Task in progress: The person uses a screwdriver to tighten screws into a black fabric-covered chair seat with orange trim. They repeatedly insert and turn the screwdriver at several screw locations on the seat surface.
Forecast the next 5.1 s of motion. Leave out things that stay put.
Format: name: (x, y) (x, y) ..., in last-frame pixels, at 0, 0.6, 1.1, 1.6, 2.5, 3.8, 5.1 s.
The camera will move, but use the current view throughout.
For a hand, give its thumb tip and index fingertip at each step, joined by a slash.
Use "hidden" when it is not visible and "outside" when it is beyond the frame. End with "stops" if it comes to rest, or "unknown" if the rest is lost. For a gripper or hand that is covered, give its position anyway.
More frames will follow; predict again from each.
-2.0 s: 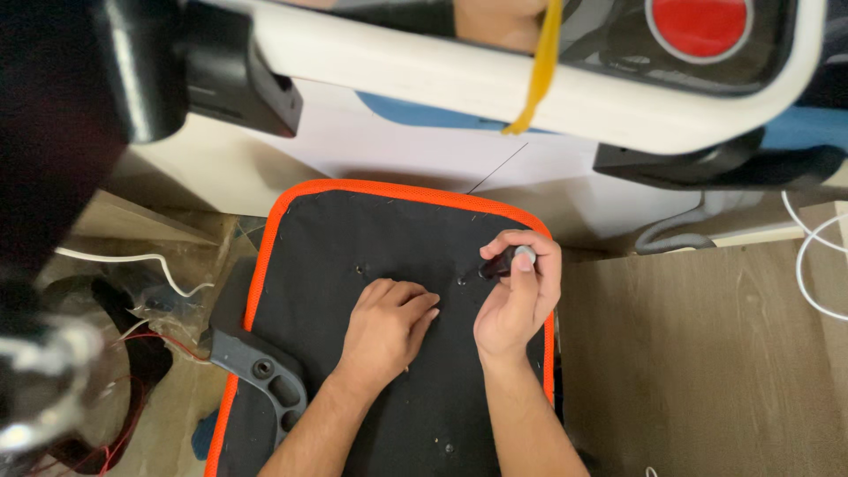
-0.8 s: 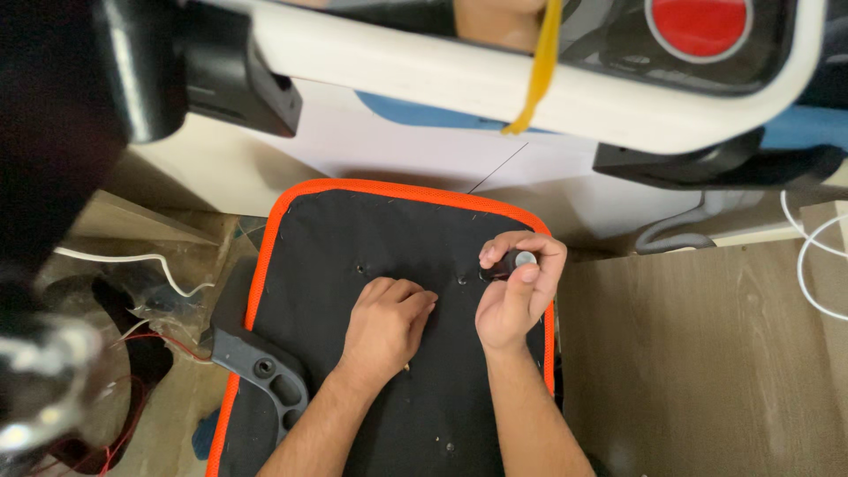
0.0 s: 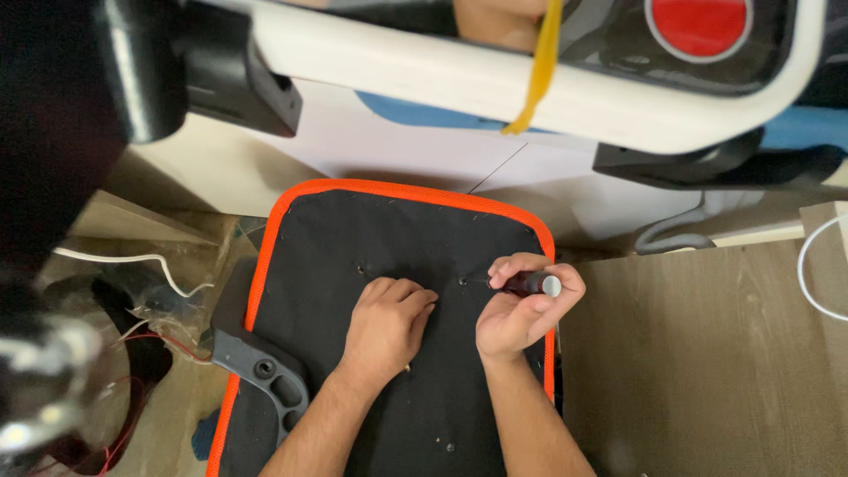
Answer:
right hand: (544, 302)/(540, 268) (559, 302)/(533, 265) (554, 310)/(536, 264) (540, 305)/(542, 249) (529, 293)/(533, 261) (505, 291)/(527, 268) (521, 275)/(534, 244)

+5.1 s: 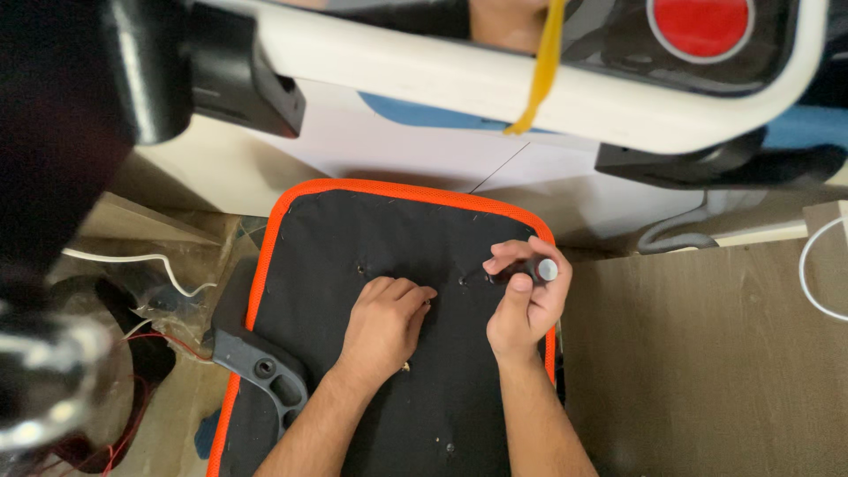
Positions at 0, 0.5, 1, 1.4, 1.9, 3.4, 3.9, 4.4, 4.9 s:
dark-handled screwdriver with silver cap: (515, 272) (514, 266) (504, 255) (502, 259) (515, 267) (528, 302) (508, 295) (533, 295) (520, 295)
left hand: (425, 307)/(432, 295) (425, 308)/(432, 296) (425, 308)/(433, 296) (425, 307)/(434, 297) (430, 312)/(435, 300) (428, 313)/(434, 297) (425, 313)/(433, 298) (427, 317)/(435, 300) (432, 322)/(446, 302)
right hand: (518, 274)/(532, 243) (506, 265)/(517, 238) (486, 253)/(505, 236) (484, 261)/(491, 246) (496, 262)/(514, 238) (566, 312)/(533, 290) (552, 300)/(505, 282) (568, 315)/(548, 277) (547, 314)/(532, 276)

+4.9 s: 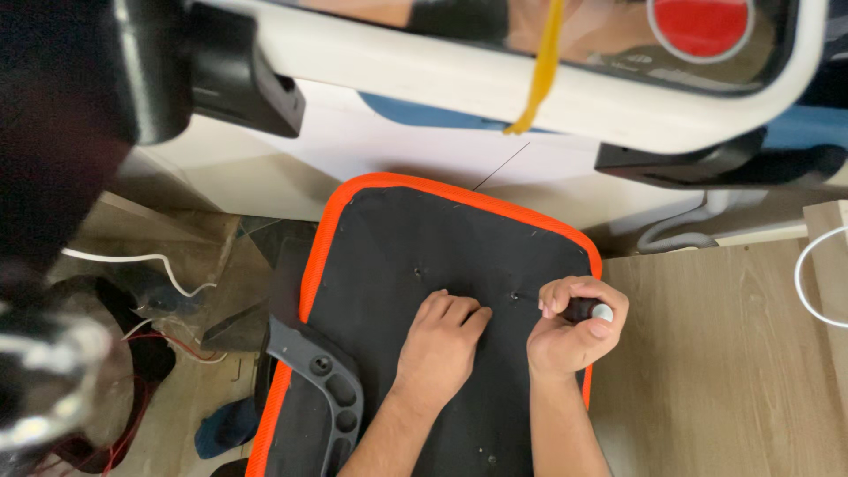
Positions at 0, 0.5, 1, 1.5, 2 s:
dark-handled screwdriver with silver cap: (571, 309) (599, 309) (566, 306) (549, 277) (532, 275)
black chair seat with orange trim: (440, 348) (440, 345) (424, 343) (416, 341) (413, 341)
left hand: (473, 331)/(487, 311) (473, 330)/(487, 312) (459, 323)/(469, 309) (452, 316)/(457, 305) (452, 310)/(455, 302)
right hand: (603, 329)/(580, 290) (655, 326)/(604, 298) (607, 313)/(571, 289) (583, 279)/(567, 253) (558, 273)/(550, 252)

